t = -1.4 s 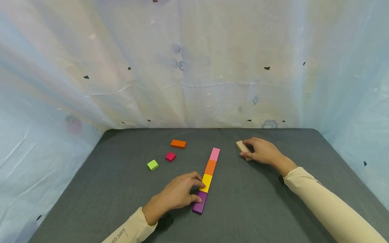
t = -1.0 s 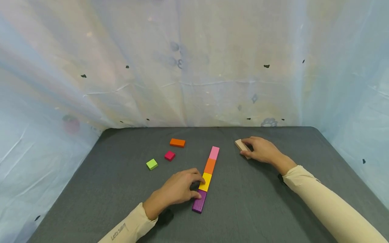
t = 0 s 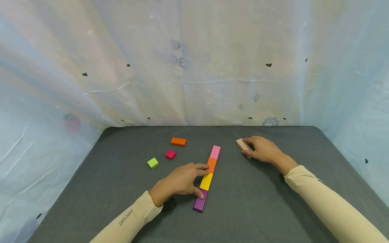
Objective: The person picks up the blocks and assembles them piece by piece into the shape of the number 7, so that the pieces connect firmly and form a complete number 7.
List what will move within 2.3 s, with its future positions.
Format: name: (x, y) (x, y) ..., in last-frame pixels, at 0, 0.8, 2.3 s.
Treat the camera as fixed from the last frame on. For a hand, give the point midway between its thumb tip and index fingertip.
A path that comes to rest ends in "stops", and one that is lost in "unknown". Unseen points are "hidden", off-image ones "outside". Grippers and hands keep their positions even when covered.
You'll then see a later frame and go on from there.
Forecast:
natural wood long block: (244, 146) (242, 146) (227, 138)
right hand: (241, 146) (240, 146) (226, 137)

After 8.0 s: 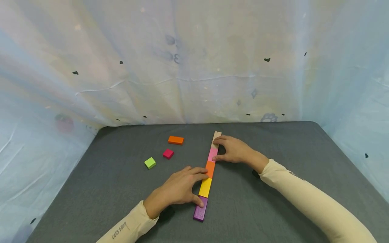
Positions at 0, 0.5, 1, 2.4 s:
left hand: (205, 192) (205, 192) (205, 192) (169, 154)
right hand: (210, 152) (211, 152) (215, 140) (214, 142)

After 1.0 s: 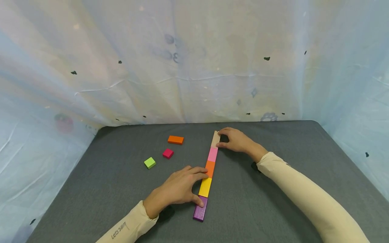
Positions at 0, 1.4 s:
left hand: (205, 192) (169, 154)

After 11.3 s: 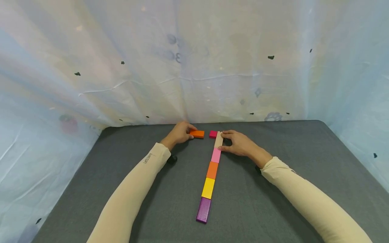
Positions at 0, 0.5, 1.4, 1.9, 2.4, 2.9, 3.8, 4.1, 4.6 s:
left hand: (193, 134) (194, 134) (197, 133) (198, 132) (199, 132) (197, 132) (189, 148) (179, 153) (161, 158)

